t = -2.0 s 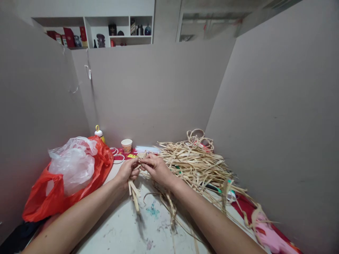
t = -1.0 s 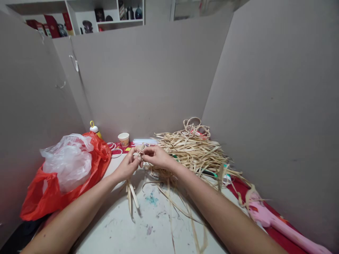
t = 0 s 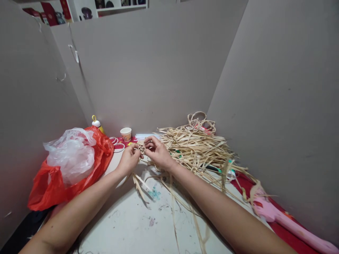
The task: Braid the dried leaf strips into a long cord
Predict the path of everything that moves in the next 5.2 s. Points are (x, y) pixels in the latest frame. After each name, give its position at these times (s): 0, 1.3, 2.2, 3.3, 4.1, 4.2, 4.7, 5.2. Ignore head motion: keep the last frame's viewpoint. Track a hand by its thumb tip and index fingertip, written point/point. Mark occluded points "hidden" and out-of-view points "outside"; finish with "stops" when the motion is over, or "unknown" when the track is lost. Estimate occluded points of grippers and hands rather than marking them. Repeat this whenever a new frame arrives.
partly braided cord of dried leaf strips: (141, 150) (142, 150) (147, 150) (147, 151) (147, 152) (147, 153) (151, 155) (151, 156)
left hand: (141, 151)/(141, 150) (143, 148)/(143, 148) (146, 151)/(144, 140) (143, 153)/(145, 150) (142, 152)/(144, 149) (143, 152)/(145, 150) (146, 153)/(149, 150) (147, 154)/(148, 150)
right hand: (145, 150)/(144, 144) (145, 151)/(146, 152) (148, 146)/(148, 147) (146, 141)/(151, 140) (147, 145)/(147, 147) (147, 143)/(147, 145) (147, 147)/(148, 144) (148, 147)/(147, 146)

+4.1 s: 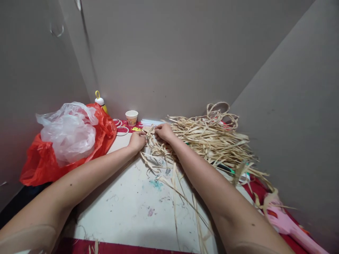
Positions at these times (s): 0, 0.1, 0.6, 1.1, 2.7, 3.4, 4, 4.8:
partly braided cord of dried leaf strips: (151, 139) (152, 140) (155, 143) (155, 144) (148, 145) (151, 146) (154, 146) (155, 146)
left hand: (146, 138)/(148, 136) (147, 138)/(150, 136) (151, 140)/(153, 137) (151, 140)/(152, 136) (153, 143)/(153, 141) (151, 145)/(153, 140) (152, 145)/(154, 141) (153, 145)/(156, 142)
right hand: (152, 132)/(152, 133) (152, 129)/(153, 132) (152, 133)/(153, 130) (152, 133)/(152, 133) (150, 147)/(152, 150) (151, 143)/(153, 144) (152, 144)/(155, 144) (153, 143)/(158, 144)

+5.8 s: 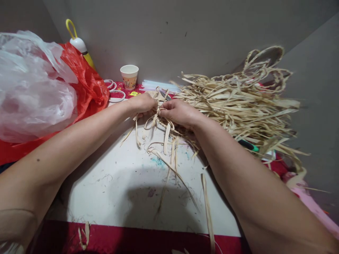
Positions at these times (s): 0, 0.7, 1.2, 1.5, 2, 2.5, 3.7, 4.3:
partly braided cord of dried leaf strips: (158, 116) (160, 113) (154, 115) (151, 114) (156, 112) (157, 113) (155, 113) (164, 120)
left hand: (160, 111)/(157, 109) (157, 111)/(156, 112) (157, 108)/(155, 106) (158, 109)/(156, 106) (157, 107)/(157, 104) (156, 108)/(158, 105) (157, 107)/(154, 105) (159, 118)/(159, 123)
right hand: (159, 115)/(161, 117) (165, 113)/(167, 118) (155, 115)/(153, 121) (153, 120)/(155, 126) (154, 107)/(156, 109) (157, 110)/(160, 109) (155, 109)/(157, 110) (155, 110)/(163, 108)

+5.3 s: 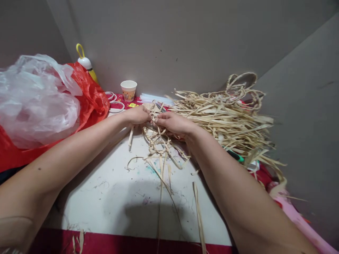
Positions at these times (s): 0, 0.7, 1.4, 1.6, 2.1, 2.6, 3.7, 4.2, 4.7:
left hand: (153, 123)/(151, 123) (155, 124)/(150, 123) (155, 120)/(149, 117) (153, 118)/(153, 118) (155, 120)/(154, 119) (153, 120)/(151, 121) (152, 140)/(153, 140) (148, 92)/(154, 89) (155, 119)/(157, 124)
right hand: (154, 124)/(156, 126) (161, 123)/(162, 127) (151, 128)/(156, 135) (167, 104)/(166, 110) (153, 122)/(154, 122) (153, 120)/(161, 123) (152, 123)/(156, 123) (154, 122)/(158, 122) (153, 123)/(160, 121)

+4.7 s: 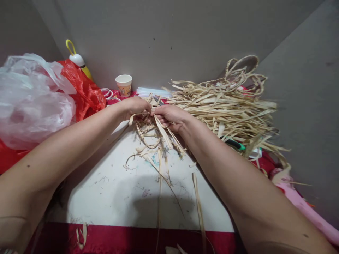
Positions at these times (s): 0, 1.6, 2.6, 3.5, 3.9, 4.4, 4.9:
left hand: (150, 112)/(152, 117) (152, 115)/(150, 118) (151, 112)/(149, 111) (148, 113)/(146, 116) (149, 124)/(148, 123) (138, 159)/(143, 153) (154, 110)/(154, 113)

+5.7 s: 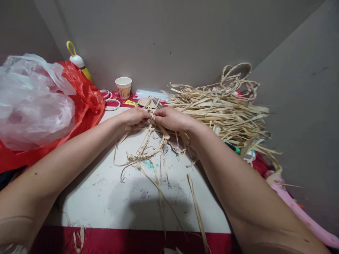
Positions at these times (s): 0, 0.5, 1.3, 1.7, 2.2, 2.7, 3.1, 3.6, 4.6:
left hand: (152, 120)/(147, 119) (152, 122)/(150, 123) (149, 120)/(144, 119) (152, 117)/(149, 118) (150, 120)/(148, 122) (147, 119)/(151, 117) (149, 124)/(153, 127) (149, 104)/(147, 107) (152, 122)/(147, 122)
right hand: (154, 122)/(157, 125) (159, 119)/(160, 124) (155, 108)/(160, 119) (147, 113)/(149, 122) (150, 118)/(157, 118) (148, 119)/(151, 120) (147, 119)/(155, 119) (152, 117)/(154, 117) (148, 126)/(156, 125)

